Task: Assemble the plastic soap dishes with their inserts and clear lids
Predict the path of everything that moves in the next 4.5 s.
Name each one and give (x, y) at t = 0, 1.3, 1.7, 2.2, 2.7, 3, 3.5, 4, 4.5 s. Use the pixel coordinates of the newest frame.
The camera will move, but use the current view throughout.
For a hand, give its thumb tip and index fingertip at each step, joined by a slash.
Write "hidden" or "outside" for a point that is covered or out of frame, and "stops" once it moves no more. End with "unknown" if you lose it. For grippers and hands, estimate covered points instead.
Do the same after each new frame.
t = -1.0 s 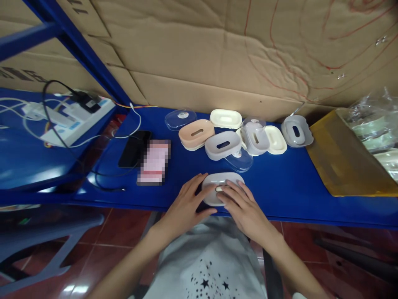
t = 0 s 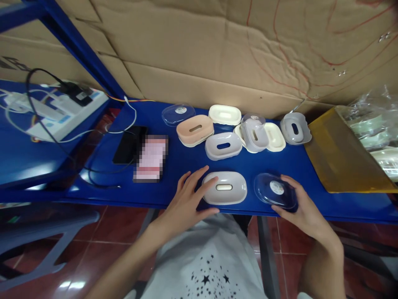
gray slotted soap dish insert: (224, 188) (223, 189) (220, 185) (266, 177) (297, 167) stops
clear lid with sticker: (275, 191) (223, 185) (220, 181) (268, 175) (298, 165) stops
gray slotted soap dish insert: (223, 145) (223, 145) (223, 145) (223, 145) (214, 174) (210, 188) (221, 182) (241, 177) (215, 174)
gray slotted soap dish insert: (255, 135) (255, 135) (255, 135) (255, 135) (255, 135) (256, 136) (260, 146) (260, 146) (262, 151)
peach slotted soap dish insert: (195, 129) (195, 129) (195, 129) (195, 129) (195, 129) (195, 129) (195, 129) (203, 133) (202, 134)
left hand: (216, 208)/(218, 180) (212, 201)/(217, 181) (208, 197)/(215, 185) (209, 189)/(216, 170) (202, 185)/(205, 182) (198, 202)/(200, 198) (203, 174)/(204, 157) (208, 158)/(211, 139) (208, 196)/(212, 180)
right hand: (271, 204)/(279, 177) (235, 203)/(230, 189) (232, 201)/(228, 184) (276, 195)/(278, 179) (247, 164)/(245, 148) (251, 156)/(248, 146) (226, 196)/(219, 180) (249, 198)/(240, 183) (257, 171)/(257, 158)

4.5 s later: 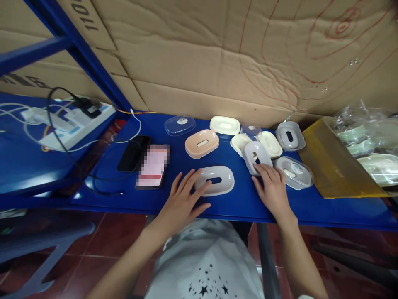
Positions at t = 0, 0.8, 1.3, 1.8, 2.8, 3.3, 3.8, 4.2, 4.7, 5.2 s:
gray slotted soap dish insert: (214, 180) (200, 171) (198, 169) (187, 158) stops
gray slotted soap dish insert: (257, 158) (231, 163) (231, 163) (233, 156) (219, 193) stops
cream soap dish base: (240, 145) (249, 151) (249, 207) (224, 190) hidden hidden hidden hidden hidden hidden
left hand: (207, 202)/(212, 186) (200, 192)/(203, 178) (211, 194)/(212, 178) (213, 208)/(216, 197) (209, 219)/(207, 202) (207, 214)/(211, 203) (208, 215)/(213, 207) (206, 216)/(212, 209) (208, 214)/(211, 205) (208, 216)/(211, 208)
right hand: (254, 177)/(254, 164) (252, 177)/(252, 162) (261, 230)/(255, 224) (251, 172)/(236, 165) (246, 208)/(235, 203) (241, 213)/(236, 207) (243, 214)/(236, 211) (242, 215)/(233, 211) (241, 210)/(232, 206) (237, 215)/(230, 211)

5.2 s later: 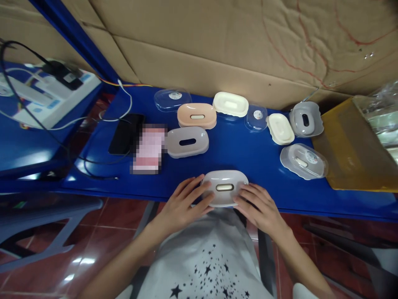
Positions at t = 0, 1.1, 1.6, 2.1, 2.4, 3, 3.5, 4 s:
gray slotted soap dish insert: (187, 142) (187, 142) (187, 142) (187, 142) (187, 142) (187, 142) (204, 154) (208, 161)
gray slotted soap dish insert: (225, 188) (221, 173) (223, 177) (225, 179) (224, 176) (223, 177) (265, 141) (257, 127)
clear lid with sticker: (257, 118) (257, 123) (258, 146) (229, 178) (225, 175) (224, 174) (266, 138) (259, 124)
left hand: (210, 204)/(213, 197) (207, 185)/(211, 181) (210, 192)/(212, 183) (214, 194)/(221, 175) (209, 192)/(214, 173) (208, 190)/(212, 171) (205, 178)/(213, 165) (206, 185)/(215, 176)
right hand: (240, 205)/(233, 201) (242, 136)/(253, 129) (253, 158)/(265, 147) (237, 202)/(235, 179) (233, 198)/(228, 175) (234, 195)/(229, 174) (264, 155)/(260, 139) (267, 155)/(270, 143)

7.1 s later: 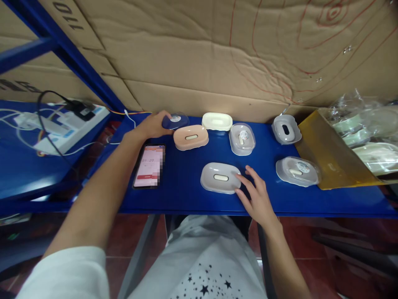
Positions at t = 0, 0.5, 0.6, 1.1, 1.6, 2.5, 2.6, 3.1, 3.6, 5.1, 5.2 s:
gray slotted soap dish insert: (221, 178) (222, 180) (223, 180) (221, 180) (222, 180) (224, 181) (224, 181) (226, 180) (258, 182) (266, 145) (266, 145)
clear lid with sticker: (175, 121) (223, 177) (223, 176) (222, 176) (222, 178) (224, 178) (224, 178) (226, 179) (259, 179) (267, 142) (267, 142)
peach slotted soap dish insert: (191, 137) (191, 137) (191, 137) (191, 137) (191, 137) (191, 137) (191, 137) (191, 137) (191, 137) (218, 150) (218, 150)
left hand: (176, 128)/(170, 117) (210, 193)/(218, 176) (209, 190)/(218, 174) (209, 189)/(218, 175) (212, 192)/(218, 177) (215, 195)/(225, 176) (215, 195)/(225, 176) (217, 194)/(228, 176) (196, 158)/(195, 138) (204, 201)/(208, 194) (206, 200)/(210, 194)
right hand: (238, 190)/(236, 175) (237, 194)/(241, 177) (237, 193)/(238, 177) (234, 194)/(232, 178) (235, 195)/(233, 182) (238, 195)/(233, 181) (238, 194)/(232, 180) (237, 194)/(234, 177) (254, 196)/(260, 181) (279, 130)/(274, 125) (285, 132)/(280, 129)

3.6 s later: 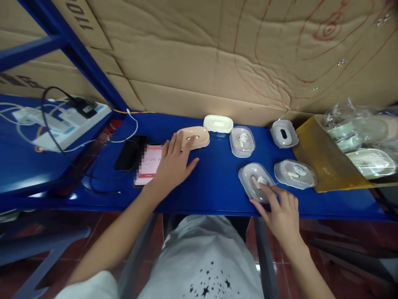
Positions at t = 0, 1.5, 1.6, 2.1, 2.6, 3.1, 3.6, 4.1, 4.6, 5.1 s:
gray slotted soap dish insert: (257, 184) (265, 148) stops
clear lid with sticker: (258, 181) (266, 146) stops
peach slotted soap dish insert: (194, 138) (219, 152) stops
cream soap dish base: hidden (209, 187) (211, 187) (214, 185) (215, 185) (215, 185) (217, 189) (218, 187) (213, 180) (212, 180)
gray slotted soap dish insert: (284, 134) (283, 129) (282, 131) (281, 131) (285, 130) (279, 132) (274, 130) stops
clear lid with sticker: hidden hidden hidden hidden hidden hidden (287, 139) (248, 176) stops
left hand: (198, 158)/(198, 139) (205, 200)/(209, 194) (207, 199)/(211, 194) (210, 198)/(213, 194) (209, 198)/(213, 194) (210, 198)/(213, 194) (210, 203)/(215, 192) (210, 202)/(215, 191) (203, 192)/(207, 189) (204, 192)/(207, 189)
right hand: (254, 197)/(260, 182) (278, 134)/(274, 129) (284, 136)/(279, 133) (284, 137)/(284, 137) (299, 130)/(301, 125) (278, 148)/(275, 148) (298, 136)/(302, 132) (254, 175)/(248, 168) (286, 143)/(276, 134) (279, 143)/(278, 140)

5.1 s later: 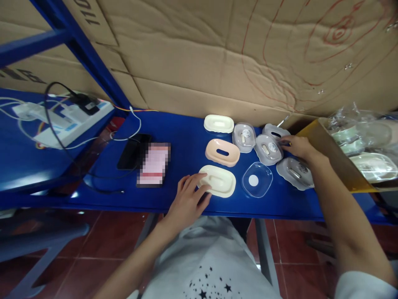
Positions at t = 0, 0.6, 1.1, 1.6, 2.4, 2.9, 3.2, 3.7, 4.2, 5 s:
peach slotted soap dish insert: (223, 152) (223, 152) (223, 152) (223, 152) (223, 152) (223, 152) (223, 152) (224, 153) (207, 179) (205, 179)
cream soap dish base: (216, 181) (206, 192) (198, 194) hidden hidden hidden hidden hidden hidden hidden
gray slotted soap dish insert: (276, 134) (246, 195) (222, 191) (213, 193) (215, 191) (211, 189) (213, 191) (252, 184) (275, 177) (275, 177)
clear lid with sticker: (257, 179) (257, 179) (257, 179) (257, 179) (217, 184) (212, 186) (213, 189) (253, 181) (277, 175) (277, 175)
cream soap dish base: (219, 124) (219, 124) (219, 124) (219, 124) (219, 124) (219, 124) (219, 124) (219, 124) (219, 124) (201, 154)
left hand: (207, 193)/(211, 190) (199, 206)/(199, 205) (197, 208)/(201, 194) (203, 211)/(206, 194) (211, 204)/(217, 191) (210, 204)/(209, 179) (208, 208)/(209, 183) (216, 181)/(222, 162) (203, 193)/(207, 189) (199, 194)/(204, 187)
right hand: (282, 146)/(281, 142) (258, 185)/(253, 167) (223, 202)/(222, 177) (217, 212)/(206, 198) (233, 199)/(238, 180) (218, 198)/(223, 172) (220, 208)/(213, 188) (253, 198)/(254, 180) (228, 147)/(221, 137) (208, 154)/(204, 145)

